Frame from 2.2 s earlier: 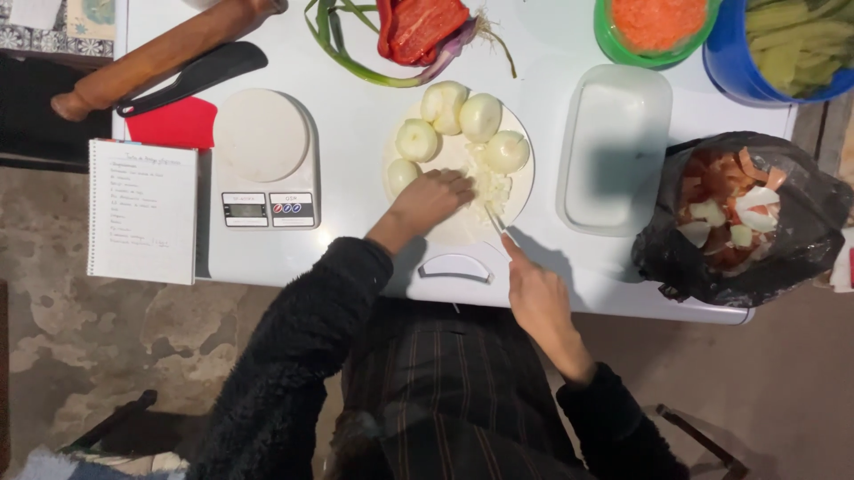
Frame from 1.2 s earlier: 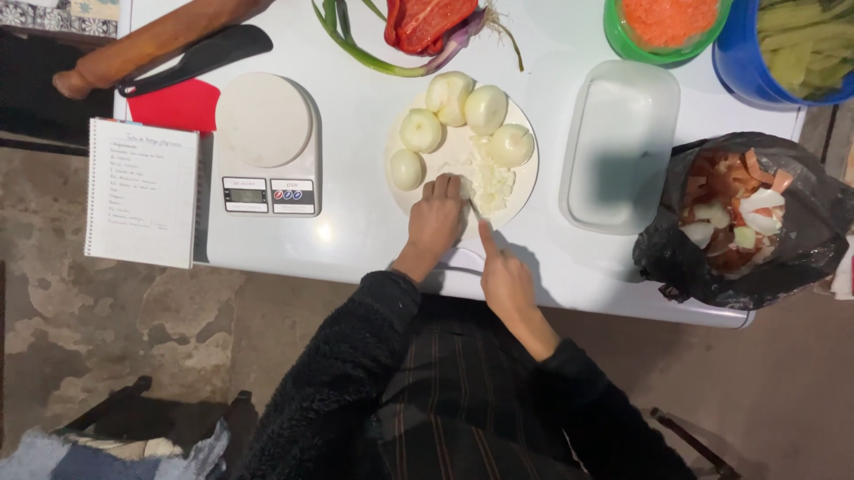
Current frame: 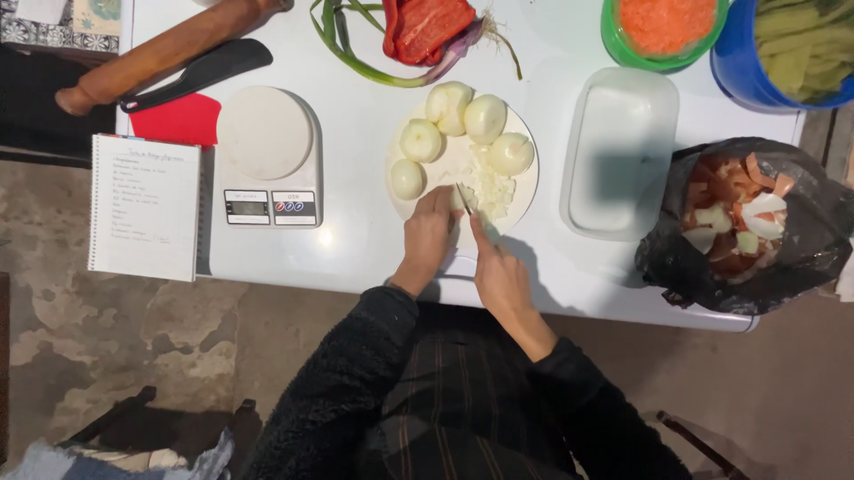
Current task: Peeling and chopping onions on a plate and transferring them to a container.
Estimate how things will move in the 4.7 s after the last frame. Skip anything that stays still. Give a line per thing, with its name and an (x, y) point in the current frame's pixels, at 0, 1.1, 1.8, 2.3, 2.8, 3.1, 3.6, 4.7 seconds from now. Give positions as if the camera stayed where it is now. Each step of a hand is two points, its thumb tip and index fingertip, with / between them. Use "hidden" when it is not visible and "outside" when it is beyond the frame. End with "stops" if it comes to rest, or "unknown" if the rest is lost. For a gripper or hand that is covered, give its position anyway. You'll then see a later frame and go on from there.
blue-handled knife: (467, 208) (458, 204) (460, 217) (461, 215) (455, 213) (449, 208) (468, 229) (478, 220)
left hand: (457, 211)/(449, 187) (455, 210)/(444, 188) (453, 210)/(444, 194) (455, 211)/(440, 194) (449, 213)/(437, 201) (443, 211)/(440, 201) (454, 215)/(438, 199) (450, 206)/(440, 178)
right hand: (485, 252)/(478, 217) (480, 252)/(465, 208) (473, 252)/(460, 206) (482, 262)/(467, 219) (473, 260)/(453, 212) (469, 252)/(451, 206) (501, 279)/(481, 240) (495, 258)/(486, 227)

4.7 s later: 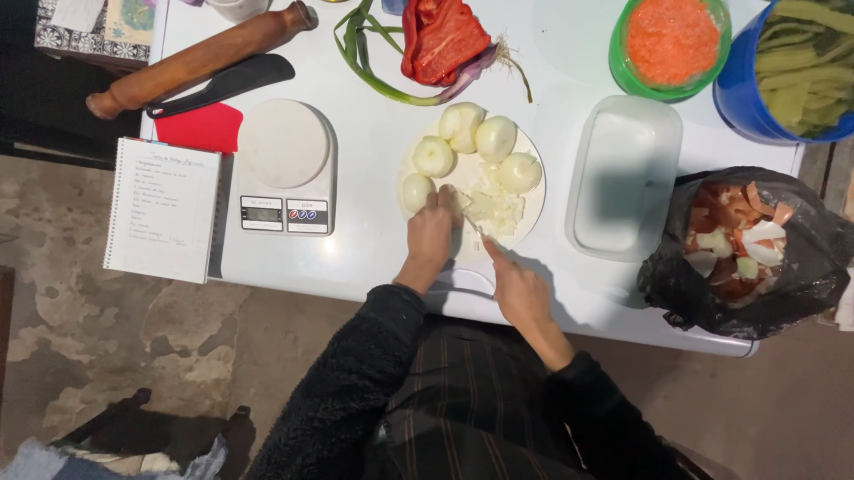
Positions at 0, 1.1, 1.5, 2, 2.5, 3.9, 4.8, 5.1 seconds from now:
blue-handled knife: (480, 232) (477, 229) (467, 238) (454, 211) (445, 209) (464, 218) (452, 217) (452, 216)
small peeled onion half: (418, 192) (435, 205) (434, 199) (438, 205) (431, 200) (439, 203) stops
left hand: (453, 218)/(445, 190) (445, 223)/(433, 188) (440, 217)/(430, 184) (445, 224)/(433, 187) (439, 224)/(446, 197) (448, 220)/(428, 193) (438, 219)/(447, 197) (439, 218)/(449, 195)
right hand: (497, 269)/(489, 239) (503, 259)/(489, 235) (490, 263)/(478, 243) (474, 250)/(464, 220) (469, 244)/(452, 210) (471, 249)/(480, 227) (455, 239)/(475, 227) (455, 233)/(467, 230)

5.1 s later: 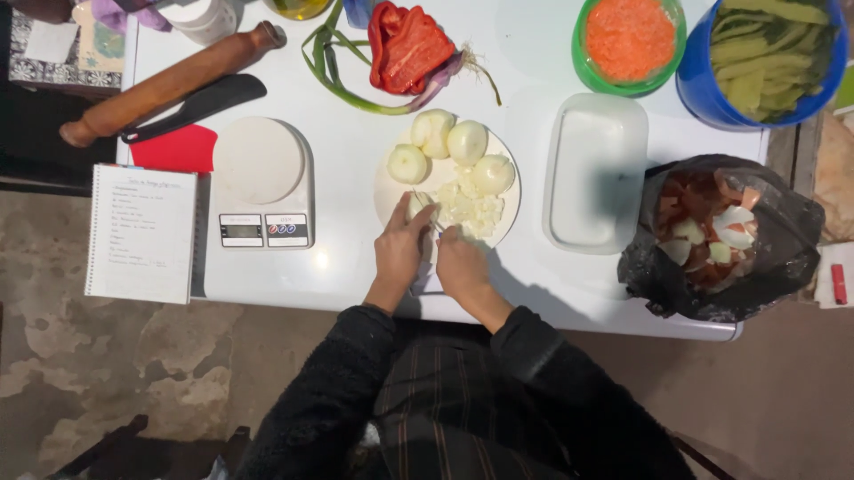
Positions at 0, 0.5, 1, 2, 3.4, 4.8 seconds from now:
left hand: (423, 227)/(431, 204) (429, 234)/(400, 201) (415, 235)/(411, 210) (418, 231)/(407, 214) (421, 229)/(410, 220) (406, 240)/(424, 202)
right hand: (439, 241)/(452, 237) (444, 259)/(459, 258) (434, 244)/(450, 240) (436, 254)/(453, 241) (444, 260)/(460, 252) (438, 256)/(453, 255)

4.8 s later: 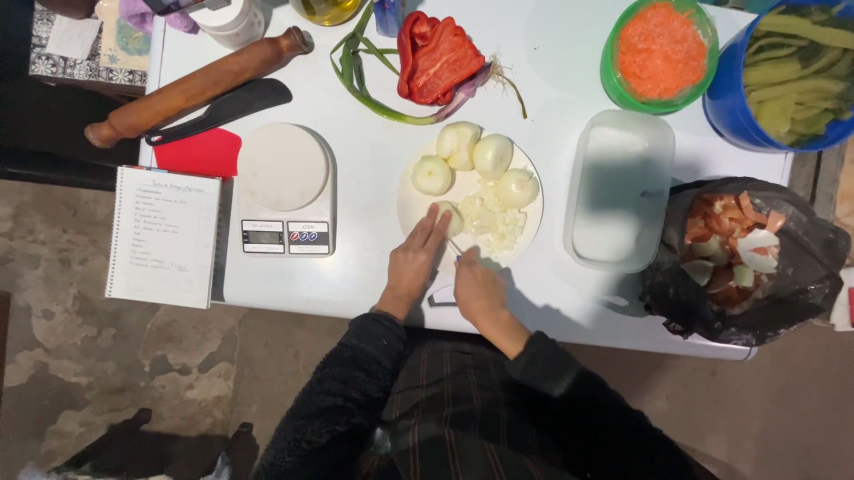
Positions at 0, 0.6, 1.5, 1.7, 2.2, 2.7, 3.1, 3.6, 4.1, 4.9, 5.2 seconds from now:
blue-handled knife: (454, 245) (494, 265) (466, 226) (471, 240) (462, 234) (467, 240) (459, 235) (461, 238) (462, 241) (453, 232) (469, 252)
left hand: (425, 245)/(446, 209) (435, 230)/(456, 207) (459, 243)/(454, 208) (459, 242)/(452, 207) (456, 242)/(446, 213) stops
right hand: (456, 263)/(470, 263) (499, 294)/(509, 290) (479, 270)/(475, 231) (492, 287)/(482, 246) (477, 273)/(470, 232) (484, 285)/(479, 247) (475, 274)/(465, 232) (481, 285)/(474, 248) (484, 293)/(471, 248) (470, 278)/(460, 235) (495, 307)/(483, 263)

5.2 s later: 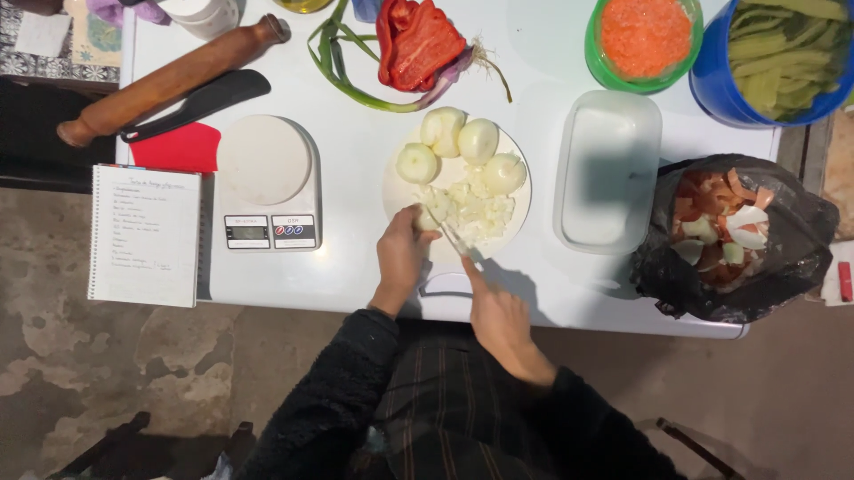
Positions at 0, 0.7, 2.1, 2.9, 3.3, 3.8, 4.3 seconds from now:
blue-handled knife: (455, 244) (443, 240) (441, 240) (453, 260) (441, 239) (437, 238) (432, 237)
left hand: (437, 233)/(417, 208) (434, 233)/(418, 217) (438, 238)/(422, 221) (432, 238)/(422, 221) (433, 236)/(410, 222) (431, 234)/(415, 223) (426, 230)/(416, 229)
right hand: (483, 298)/(469, 254) (462, 287)/(448, 240) (463, 286)/(446, 238) (474, 291)/(465, 265) (459, 282)/(452, 243) (461, 288)/(444, 241) (455, 272)/(433, 228)

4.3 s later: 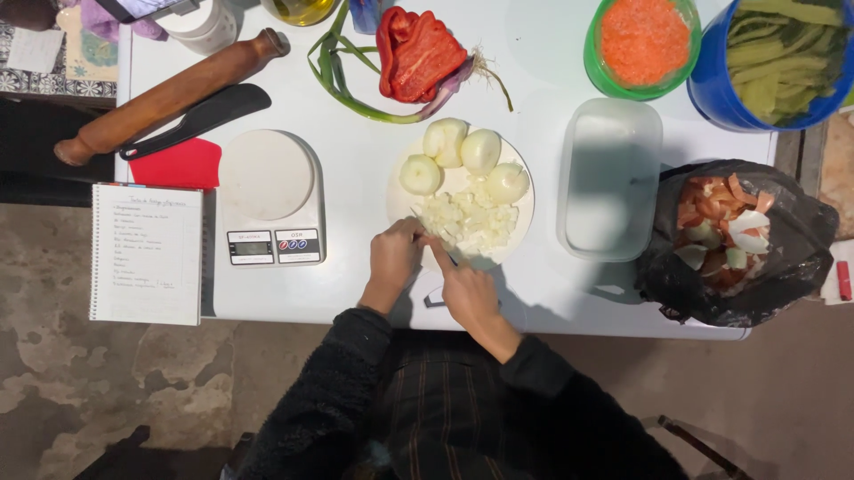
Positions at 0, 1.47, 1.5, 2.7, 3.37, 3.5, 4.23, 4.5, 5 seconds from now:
blue-handled knife: (435, 243) (572, 233) (572, 230) (557, 270) (557, 224) (570, 222) (536, 224) (523, 226) (559, 219)
round white plate: (460, 200) (458, 200) (458, 201) (451, 211) (524, 185) (519, 190) (509, 205) stops
clear rectangular plastic container: (610, 180) (611, 179) (613, 179) (591, 183) stops
pile of chopped onion: (467, 221) (467, 221) (470, 221) (483, 197) (584, 173) (588, 171) (594, 171) (605, 176) (596, 178)
left hand: (428, 236)/(418, 235) (393, 199)/(379, 179) (395, 202)/(380, 182) (436, 284)/(428, 258) (506, 261)/(495, 233) (502, 264)/(491, 236) (497, 283)/(485, 256) (504, 285)/(494, 256) (502, 283)/(492, 255)
right hand: (458, 278)/(435, 234) (563, 258)/(576, 240) (565, 255)/(580, 237) (553, 283)/(557, 251) (560, 253)/(566, 233) (572, 246)/(578, 228) (544, 255)/(549, 234) (533, 252)/(533, 233) (560, 240)/(565, 222)

